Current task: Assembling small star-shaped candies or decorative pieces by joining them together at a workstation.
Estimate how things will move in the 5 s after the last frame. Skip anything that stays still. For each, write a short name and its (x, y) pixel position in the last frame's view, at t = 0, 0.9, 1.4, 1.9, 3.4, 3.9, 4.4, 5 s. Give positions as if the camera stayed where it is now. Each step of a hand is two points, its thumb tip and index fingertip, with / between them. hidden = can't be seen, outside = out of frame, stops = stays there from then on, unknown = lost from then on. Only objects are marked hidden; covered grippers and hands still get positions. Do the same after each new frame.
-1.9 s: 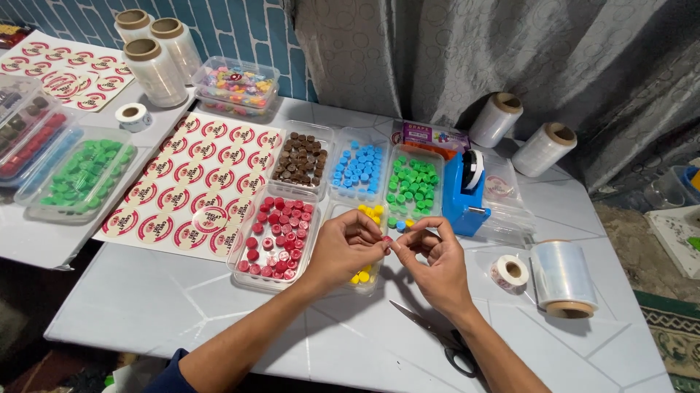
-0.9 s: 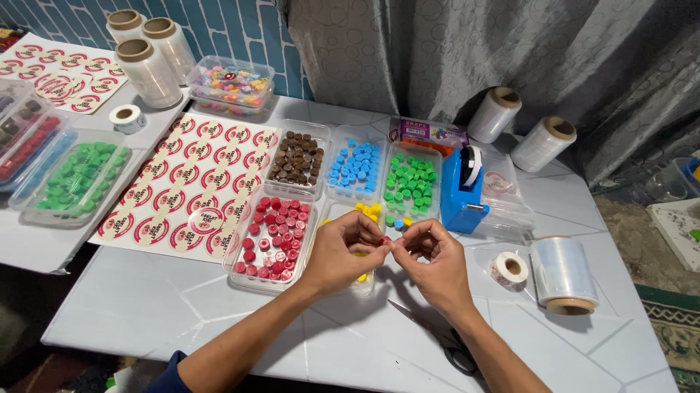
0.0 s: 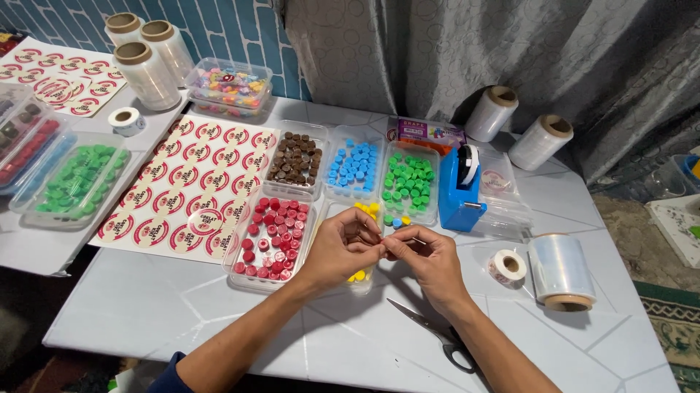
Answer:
small red bead: (383, 243) (382, 241) (386, 245) (385, 248) (421, 231) (412, 228) stops
left hand: (386, 253)/(378, 234) (385, 251)/(379, 231) (386, 255)/(385, 233) (386, 245)/(386, 230) (385, 231)/(382, 221) stops
right hand: (385, 240)/(386, 241) (388, 253)/(383, 234) (386, 249)/(392, 237) (381, 256)/(393, 220) (418, 238)/(421, 220) (418, 231)/(412, 220) (426, 248)/(419, 232) (429, 248)/(423, 231)

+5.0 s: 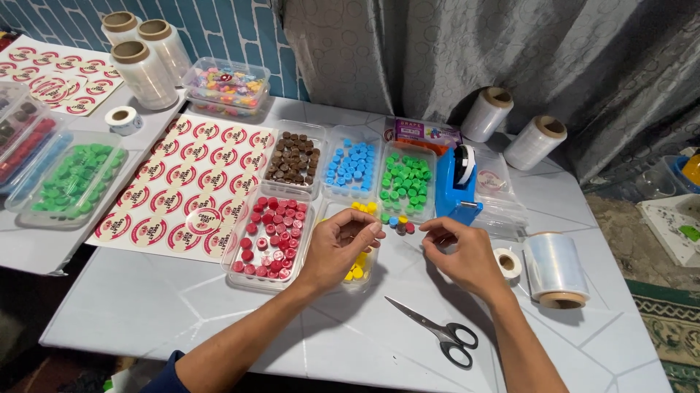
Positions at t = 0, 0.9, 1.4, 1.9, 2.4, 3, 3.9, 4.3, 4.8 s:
small yellow bead: hidden hidden hidden hidden hidden (370, 224) (396, 214) (393, 219) (386, 219)
left hand: (379, 228)/(380, 224) (397, 264)/(404, 246) (381, 246)/(388, 229) (360, 220)/(359, 198) (358, 219)/(357, 197) (367, 223)/(364, 197) (384, 228)/(384, 202) stops
right hand: (426, 248)/(421, 231) (408, 257)/(414, 241) (415, 242)/(418, 227) (371, 242)/(366, 239) (359, 249)/(363, 246) (377, 228)/(374, 219) (400, 215)/(399, 207) (392, 223)/(390, 207) (386, 226)/(389, 213)

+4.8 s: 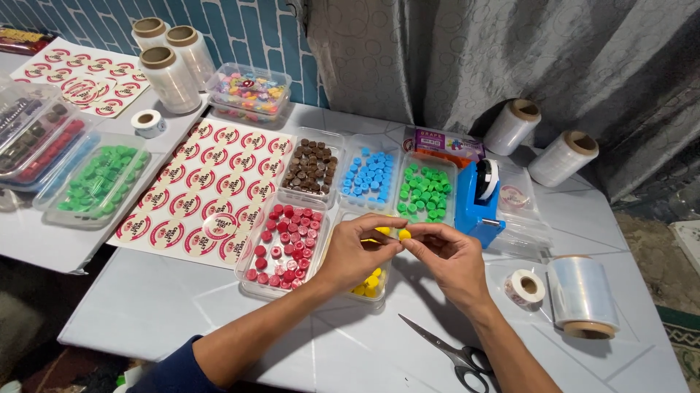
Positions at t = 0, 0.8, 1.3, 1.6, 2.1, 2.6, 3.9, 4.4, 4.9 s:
right hand: (403, 242)/(406, 228) (409, 239)/(413, 225) (402, 244)/(404, 242) (397, 247)/(406, 239) (397, 249)/(407, 240) (395, 250)/(407, 237) (394, 250)/(403, 239) (398, 246)/(413, 219) (389, 257)/(401, 226)

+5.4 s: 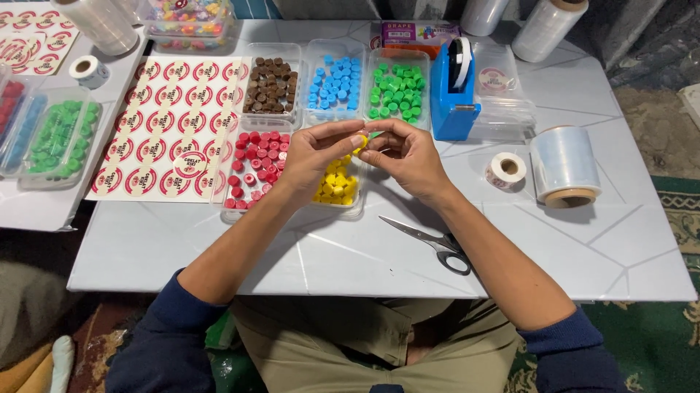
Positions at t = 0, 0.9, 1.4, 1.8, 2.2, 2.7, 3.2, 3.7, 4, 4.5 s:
small yellow bead: (362, 142) (359, 135) (359, 138) (358, 140) (358, 141) (359, 140) (359, 139) (375, 119) (368, 129) (360, 139)
right hand: (357, 156)/(362, 124) (357, 143)/(360, 119) (362, 135)/(363, 118) (359, 147)/(366, 122) (362, 142)/(367, 123) (370, 122)/(364, 122) (356, 149)/(357, 129) (374, 123)/(373, 115) (368, 131)/(369, 121) (359, 142)/(365, 133)

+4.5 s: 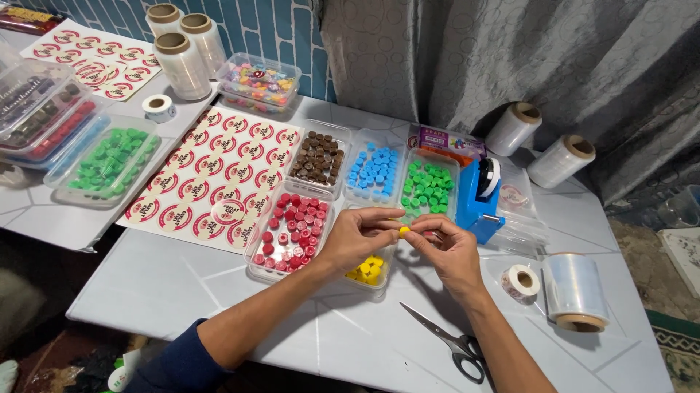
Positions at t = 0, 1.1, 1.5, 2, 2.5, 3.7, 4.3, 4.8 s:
left hand: (401, 237)/(405, 212) (405, 228)/(404, 212) (400, 221)/(405, 209) (406, 236)/(405, 211) (406, 237)/(402, 214) (405, 250)/(405, 222) (408, 254)/(408, 223) (405, 248)/(403, 224)
right hand: (403, 234)/(409, 227) (405, 234)/(413, 210) (405, 234)/(411, 214) (409, 234)/(411, 220) (416, 226)/(408, 223) (404, 231)/(401, 233) (405, 234)/(400, 234) (414, 230)/(416, 222)

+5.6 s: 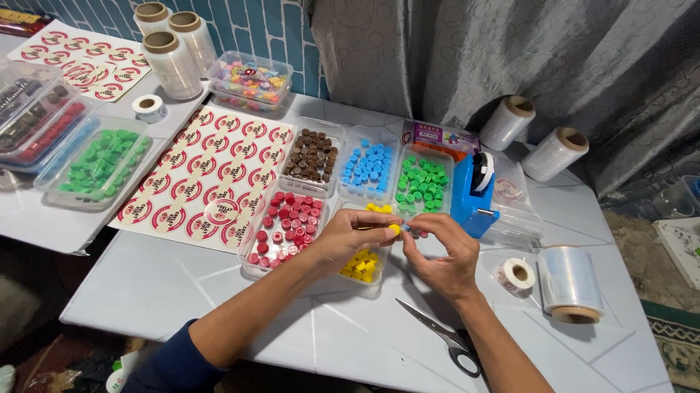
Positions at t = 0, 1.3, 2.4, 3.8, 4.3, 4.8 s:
right hand: (402, 229)/(406, 224) (415, 223)/(414, 226) (410, 229)/(410, 232) (407, 223)/(403, 224) (401, 228)/(397, 229) (405, 239)/(402, 232)

